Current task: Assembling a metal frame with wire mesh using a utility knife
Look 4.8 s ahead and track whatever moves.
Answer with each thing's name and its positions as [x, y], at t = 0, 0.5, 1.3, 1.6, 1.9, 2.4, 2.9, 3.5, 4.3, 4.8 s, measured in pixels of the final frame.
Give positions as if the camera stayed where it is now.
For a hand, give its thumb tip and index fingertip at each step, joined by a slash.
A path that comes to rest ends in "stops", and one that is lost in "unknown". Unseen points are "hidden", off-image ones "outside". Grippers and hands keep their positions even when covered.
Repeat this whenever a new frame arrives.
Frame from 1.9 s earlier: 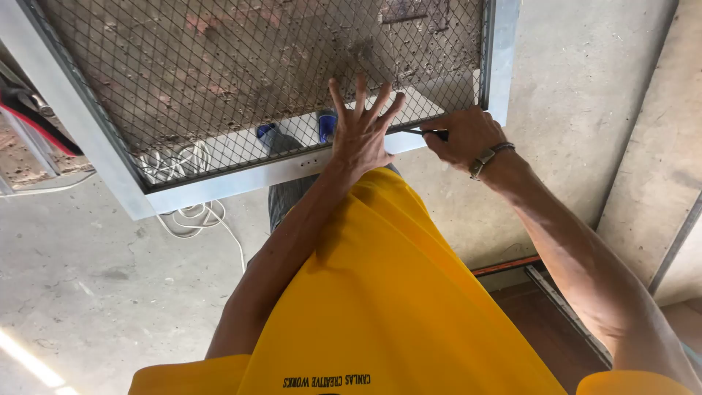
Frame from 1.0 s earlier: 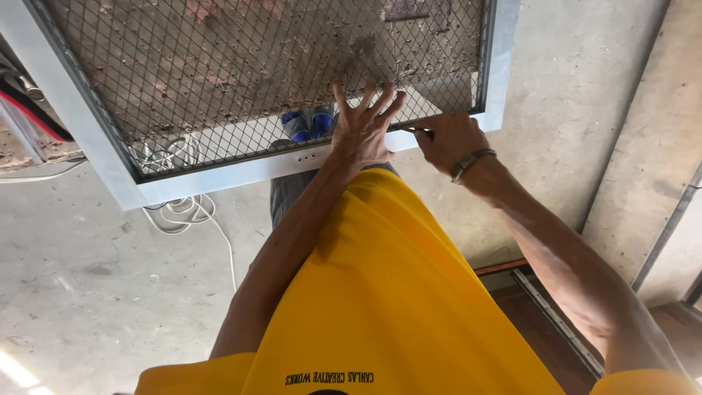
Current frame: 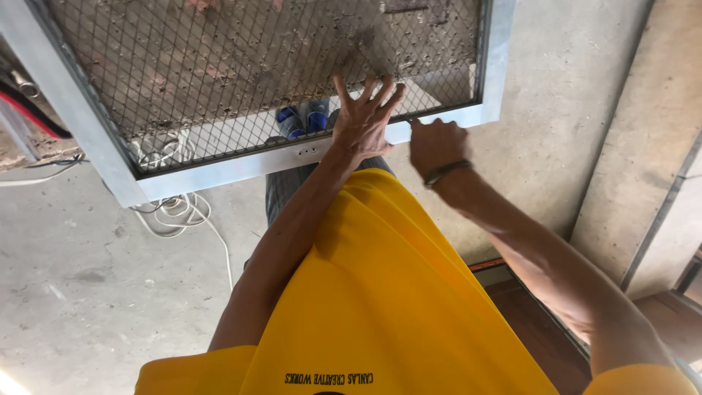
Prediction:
black-handled screwdriver: [416, 122] [427, 122] [450, 119] [420, 119] [439, 118] [455, 122] [430, 118] [466, 110] [446, 116] [469, 117]
left hand: [396, 150]/[402, 84] [390, 144]/[402, 88] [402, 138]/[412, 84] [402, 140]/[413, 86] [403, 140]/[412, 88] [406, 140]/[411, 88] [405, 139]/[415, 87] [411, 139]/[423, 83] [412, 136]/[432, 83] [413, 134]/[433, 81]
right hand: [420, 133]/[419, 134] [428, 126]/[424, 121] [450, 119]/[439, 106] [427, 132]/[427, 127] [435, 119]/[429, 113] [455, 122]/[448, 112] [435, 134]/[432, 129] [467, 112]/[462, 103] [446, 122]/[442, 118] [469, 118]/[462, 109]

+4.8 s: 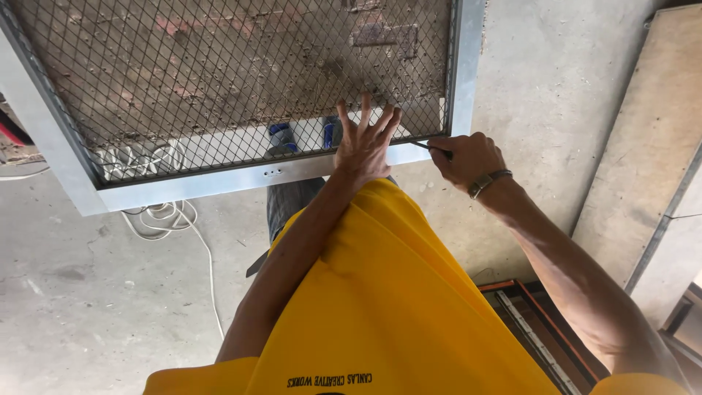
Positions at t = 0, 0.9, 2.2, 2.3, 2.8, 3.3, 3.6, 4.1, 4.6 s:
black-handled screwdriver: [433, 149] [423, 144] [459, 163] [457, 161] [446, 149] [420, 145] [437, 148] [451, 150] [453, 148]
left hand: [380, 161]/[399, 113] [388, 172]/[396, 111] [396, 167]/[417, 110] [396, 160]/[419, 108] [393, 163]/[417, 111] stops
right hand: [432, 150]/[428, 141] [428, 141]/[428, 154] [458, 169]/[457, 153] [458, 165]/[456, 152] [446, 150]/[442, 139] [423, 156]/[423, 154] [437, 150]/[434, 146] [452, 150]/[448, 145] [452, 151]/[446, 143]

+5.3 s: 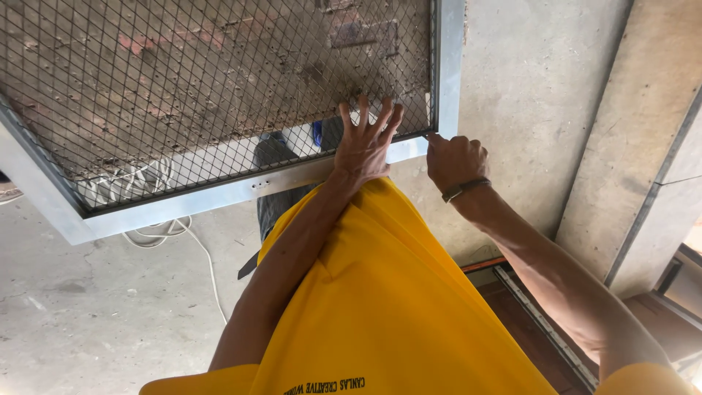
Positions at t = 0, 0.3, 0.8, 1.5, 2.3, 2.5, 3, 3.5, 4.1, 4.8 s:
black-handled screwdriver: [429, 137] [452, 141] [438, 136] [456, 131] [490, 82] [486, 75] [472, 82] [497, 64] [425, 56] [425, 54]
aluminum frame with wire mesh: [225, 82] [225, 82] [225, 82] [225, 82] [225, 82] [225, 82] [238, 35] [250, 33] [280, 47] [272, 38]
left hand: [377, 158]/[401, 107] [379, 160]/[402, 108] [378, 158]/[401, 109] [380, 161]/[400, 108] [372, 106]/[366, 70] [372, 82]/[371, 53] [378, 170]/[384, 127] [415, 162]/[393, 130] [416, 157]/[428, 148] [420, 73]/[381, 47]
right hand: [433, 147]/[428, 140] [450, 144]/[447, 137] [441, 146]/[437, 140] [454, 138]/[452, 128] [474, 99]/[479, 99] [467, 92]/[474, 94] [448, 93]/[458, 99] [480, 71]/[481, 73] [426, 44]/[390, 53] [415, 40]/[390, 39]

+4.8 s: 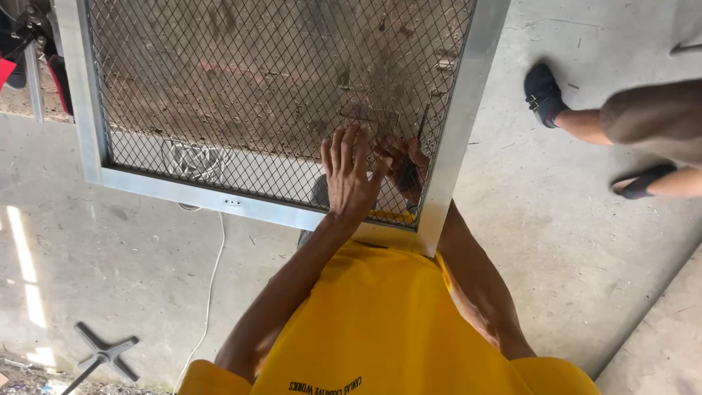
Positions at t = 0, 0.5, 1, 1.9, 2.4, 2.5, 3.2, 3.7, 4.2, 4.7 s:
black-handled screwdriver: [416, 148] [415, 146] [427, 155] [508, 151] [516, 151] [518, 148] [492, 164] [484, 183] [494, 263] [577, 253]
aluminum frame with wire mesh: [280, 93] [281, 97] [289, 90] [312, 31] [336, 21] [338, 20] [293, 36] outside stops
left hand: [390, 160]/[366, 128] [394, 156]/[370, 126] [359, 235]/[351, 193] [333, 215]/[332, 217] [347, 209]/[355, 204] [345, 213]/[355, 204] [344, 223]/[346, 199] [273, 130]/[251, 84] [305, 71]/[282, 24] [367, 23]/outside
right hand: [412, 135]/[389, 126] [426, 144]/[402, 130] [447, 140]/[438, 124] [485, 143]/[482, 139] [496, 144]/[486, 165] [499, 139]/[487, 159] [469, 161]/[471, 159] [464, 178]/[472, 167] [476, 251]/[482, 243] [562, 249]/[554, 244]

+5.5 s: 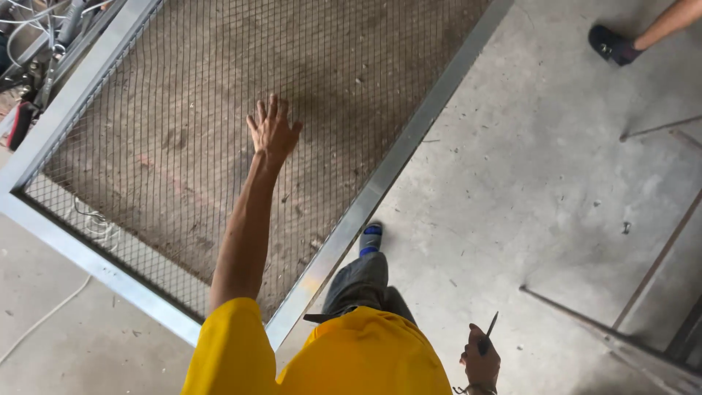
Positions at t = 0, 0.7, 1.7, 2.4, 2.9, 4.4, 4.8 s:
black-handled screwdriver: [488, 335] [469, 108] [347, 36] [397, 143] [391, 154] [385, 171] [382, 169]
left hand: [302, 120]/[284, 96] [307, 124]/[287, 98] [319, 127]/[291, 104] [392, 187]/[358, 156] [385, 190]/[356, 161] stops
right hand: [474, 331]/[469, 326] [458, 119]/[451, 113] [351, 47]/[343, 28] [401, 140]/[391, 145] [397, 155]/[397, 155] [394, 174]/[392, 169] [386, 168]/[389, 170]

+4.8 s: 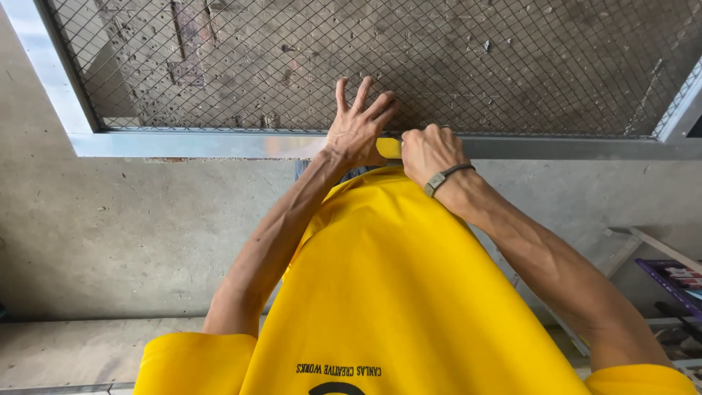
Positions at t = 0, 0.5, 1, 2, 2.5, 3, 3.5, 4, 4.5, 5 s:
black-handled screwdriver: [401, 139] [404, 142] [401, 137] [522, 147] [511, 144] [513, 141] [524, 144] [530, 137] [536, 142] [553, 144]
left hand: [381, 158]/[395, 110] [371, 161]/[385, 92] [364, 160]/[382, 95] [439, 165]/[459, 103] [436, 161]/[451, 109] [438, 164]/[452, 105] [463, 166]/[490, 110] [463, 158]/[488, 112] [462, 151]/[489, 111] [463, 161]/[497, 110]
right hand: [405, 145]/[404, 146] [408, 142]/[402, 137] [401, 144]/[392, 141] [525, 149]/[516, 139] [511, 143]/[501, 135] [515, 142]/[509, 133] [524, 145]/[516, 138] [532, 136]/[525, 128] [536, 142]/[527, 137] [556, 146]/[549, 139]

